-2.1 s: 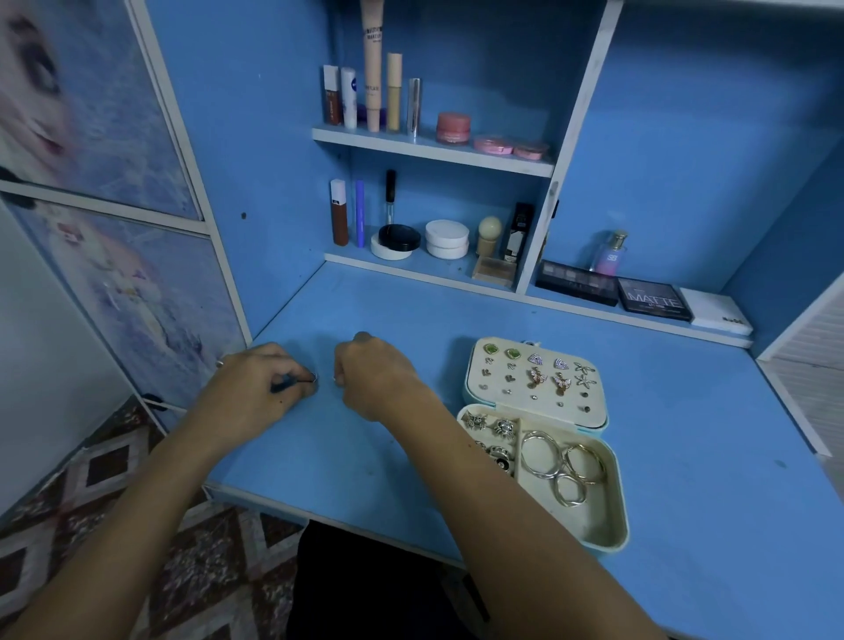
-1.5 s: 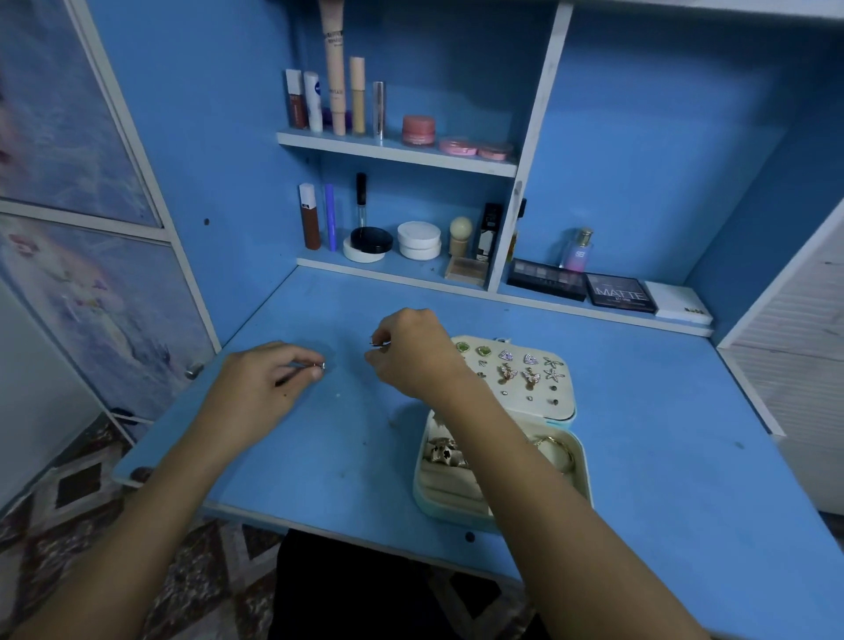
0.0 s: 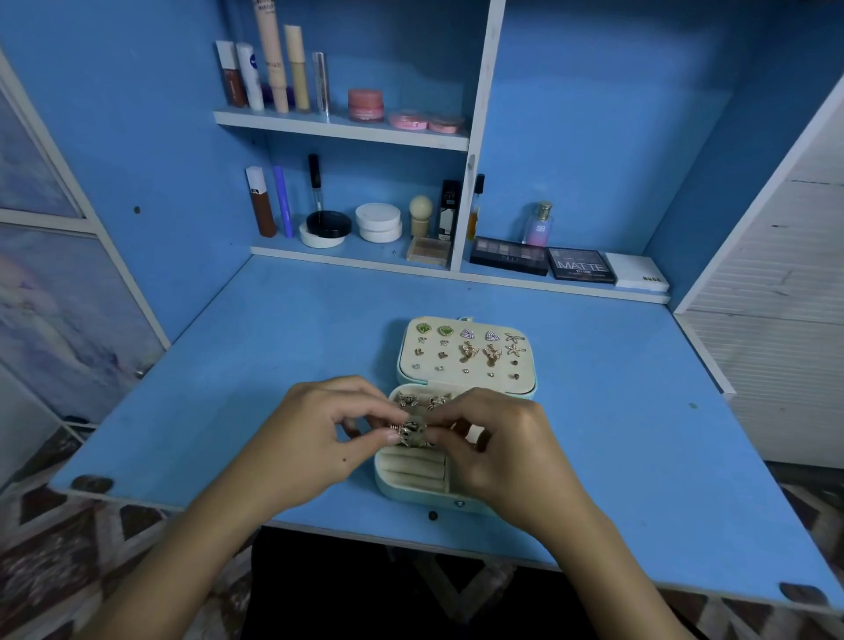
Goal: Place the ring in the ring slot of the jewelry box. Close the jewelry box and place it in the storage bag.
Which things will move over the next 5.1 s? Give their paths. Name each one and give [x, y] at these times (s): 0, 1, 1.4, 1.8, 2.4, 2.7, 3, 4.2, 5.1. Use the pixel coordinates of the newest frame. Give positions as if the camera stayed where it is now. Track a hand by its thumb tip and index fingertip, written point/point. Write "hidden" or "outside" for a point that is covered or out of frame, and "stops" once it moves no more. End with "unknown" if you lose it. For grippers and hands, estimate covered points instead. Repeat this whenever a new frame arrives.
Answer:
silver ring with stone: [397, 430] [401, 471] [401, 473] [403, 471] [399, 464] [399, 464] [399, 464] [399, 464] hidden
thin silver ring: [422, 429] [417, 473] [416, 474] [416, 473] [425, 469] [425, 469] [425, 469] [425, 469] hidden
turquoise jewelry box: [462, 412] [462, 412] [462, 412] [462, 412] [462, 412] [468, 415] [468, 402] [483, 357] [476, 379]
left hand: [398, 437]/[411, 424] [402, 477]/[408, 477] [399, 480]/[407, 480] [402, 465]/[409, 466] [398, 333]/[408, 339] [407, 340]/[414, 347] [409, 331]/[410, 329] [408, 314]/[422, 270] [406, 421]/[426, 361]
right hand: [427, 432]/[421, 419] [426, 475]/[419, 476] [422, 470]/[426, 478] [418, 469]/[431, 469] [549, 347]/[541, 360] [532, 360]/[521, 367] [528, 349]/[520, 353] [552, 342]/[564, 291] [549, 420]/[531, 381]

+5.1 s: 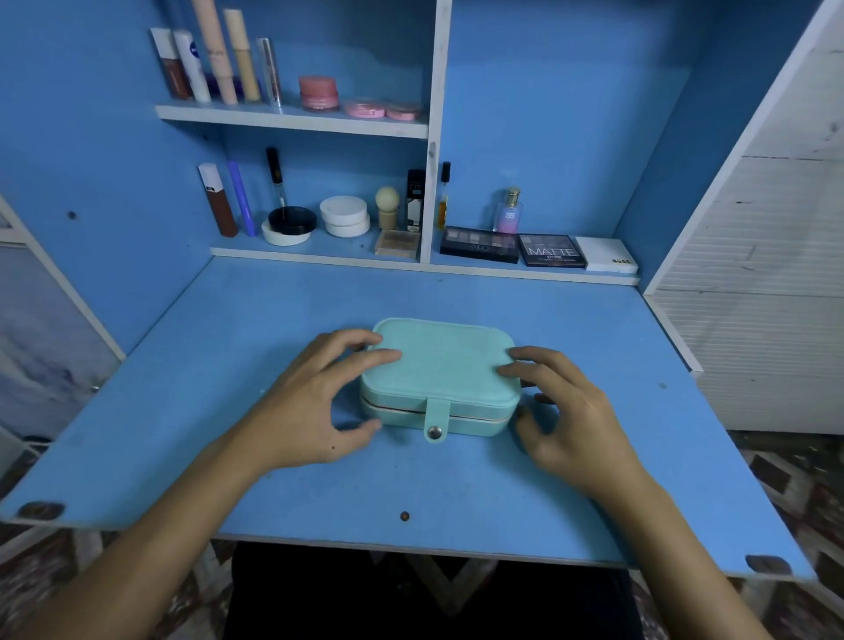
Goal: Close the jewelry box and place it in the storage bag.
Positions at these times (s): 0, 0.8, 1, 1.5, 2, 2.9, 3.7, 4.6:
turquoise jewelry box: [439, 376] [440, 362] [443, 351] [445, 337] [446, 336] [451, 334] [444, 353] [438, 408]
left hand: [375, 421]/[393, 358] [400, 389]/[412, 334] [402, 357]/[412, 312] [430, 369]/[419, 298] [434, 362]/[419, 300] [438, 347]/[448, 323] [418, 365]/[407, 303] [402, 390]/[406, 348]
right hand: [521, 410]/[501, 372] [476, 414]/[486, 346] [482, 390]/[494, 324] [486, 364]/[495, 304] [489, 356]/[493, 306] [489, 353]/[491, 304] [493, 353]/[484, 325] [495, 385]/[491, 351]

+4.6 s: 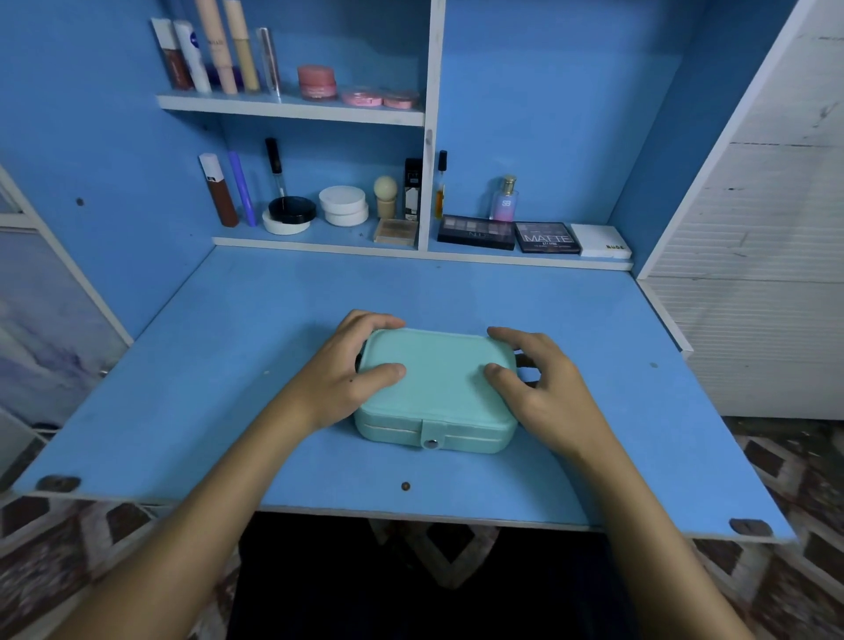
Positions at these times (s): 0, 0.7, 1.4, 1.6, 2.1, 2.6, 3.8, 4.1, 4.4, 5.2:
beige printed tote bag: hidden hidden outside outside outside outside outside [470, 15] [460, 143] [449, 246]
left hand: [401, 368]/[405, 330] [398, 320]/[403, 284] outside outside outside outside outside [338, 105]/outside [359, 204]/[314, 126] [365, 295]/[328, 238]
right hand: [490, 364]/[487, 331] [499, 321]/[495, 289] [567, 1]/outside outside outside outside outside [592, 125]/[698, 15] [552, 219]/[643, 134] [521, 305]/[594, 242]

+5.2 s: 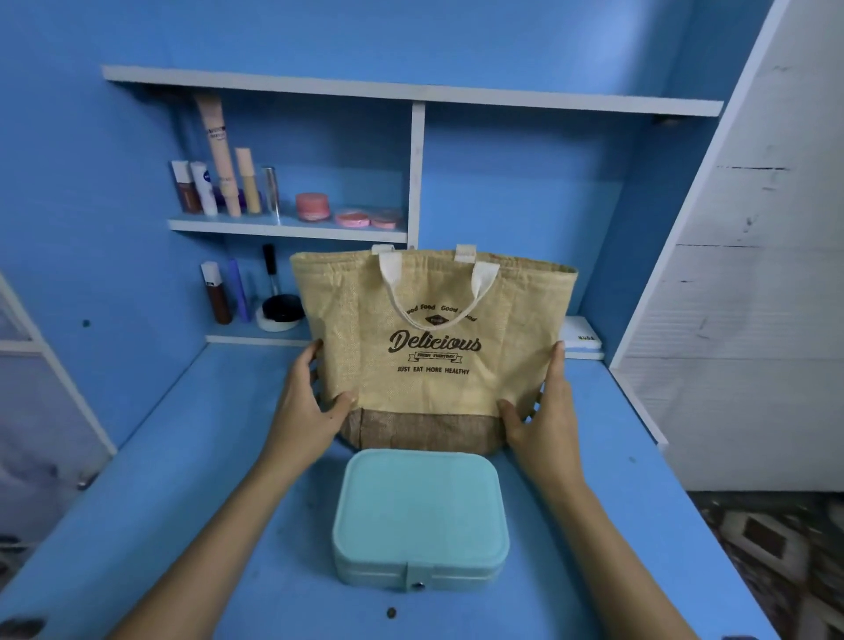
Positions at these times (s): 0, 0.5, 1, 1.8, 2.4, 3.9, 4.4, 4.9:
turquoise jewelry box: [421, 519] [421, 519] [415, 515] [415, 464] [415, 369] [417, 302] [410, 350] [410, 361]
beige printed tote bag: [431, 351] [430, 350] [430, 350] [430, 350] [437, 352] [428, 385] [433, 378] [436, 374]
left hand: [352, 397]/[318, 343] [377, 466]/[378, 418] [402, 562]/[393, 472] [401, 440]/[400, 438] [345, 261]/[358, 253] [380, 348]/[381, 350] [387, 378]/[385, 382] [391, 390]/[389, 395]
right hand: [501, 403]/[562, 345] [467, 454]/[469, 412] [437, 522]/[432, 487] [422, 496]/[406, 430] [426, 415]/[430, 341] [410, 317]/[422, 278] [420, 380]/[422, 339] [428, 383]/[428, 344]

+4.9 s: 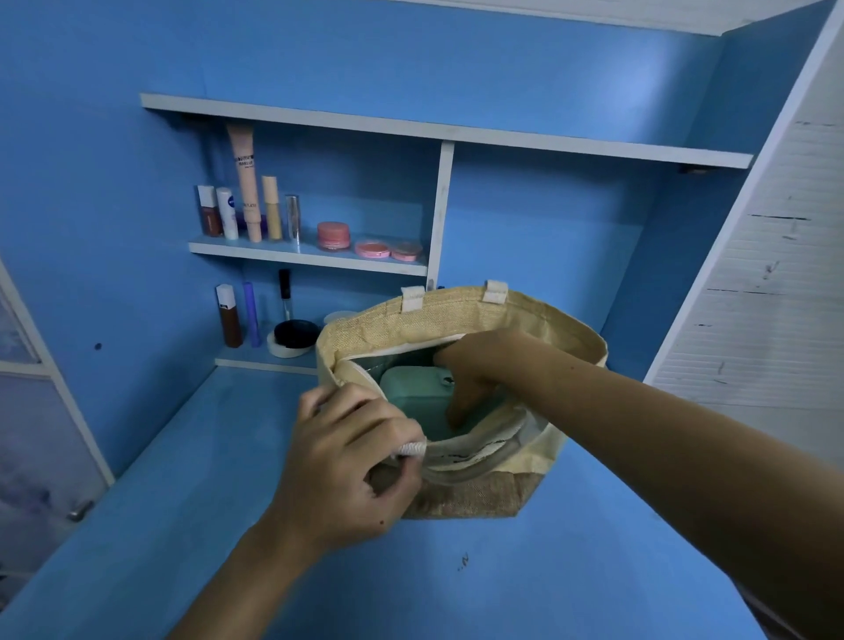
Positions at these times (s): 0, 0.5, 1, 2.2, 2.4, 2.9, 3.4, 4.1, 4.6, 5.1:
beige printed tote bag: [459, 420] [459, 411] [452, 418] [438, 413] [442, 413] stops
left hand: [413, 436]/[410, 441] [418, 433]/[418, 441] [416, 396]/[412, 389] [539, 318]/[522, 328] [558, 342]/[548, 350] [534, 349]/[525, 357] [553, 334]/[537, 344] [413, 324]/[394, 317] [328, 303]/[316, 297] [318, 278]/[311, 276]
right hand: [444, 424]/[444, 380] [440, 431]/[449, 378] [433, 379]/[431, 353] [603, 340]/[582, 352] [606, 340]/[584, 354] [608, 341]/[585, 353] [586, 350]/[579, 361] [588, 354]/[588, 376] [585, 351]/[583, 371] [559, 334]/[566, 359]

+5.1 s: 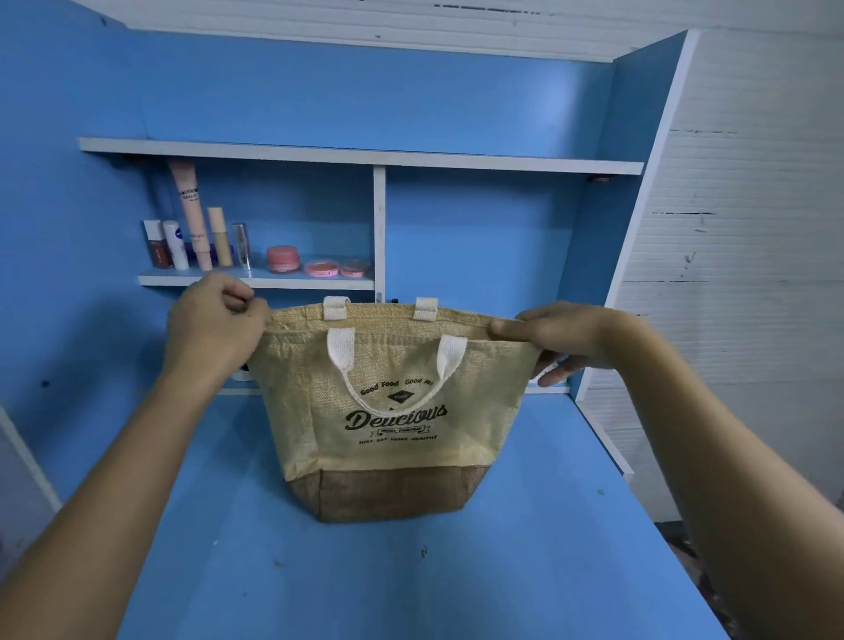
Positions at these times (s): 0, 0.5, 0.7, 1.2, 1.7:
beige printed tote bag: [394, 412] [402, 412] [426, 413] [564, 443] [595, 454]
left hand: [264, 298]/[257, 298] [281, 308]/[291, 318] [321, 298]/[335, 308] [478, 291]/[493, 319] [524, 299]/[531, 339]
right hand: [490, 332]/[501, 354] [521, 384]/[513, 353] [544, 401]/[541, 364] [658, 495]/[684, 425] [684, 542]/[725, 458]

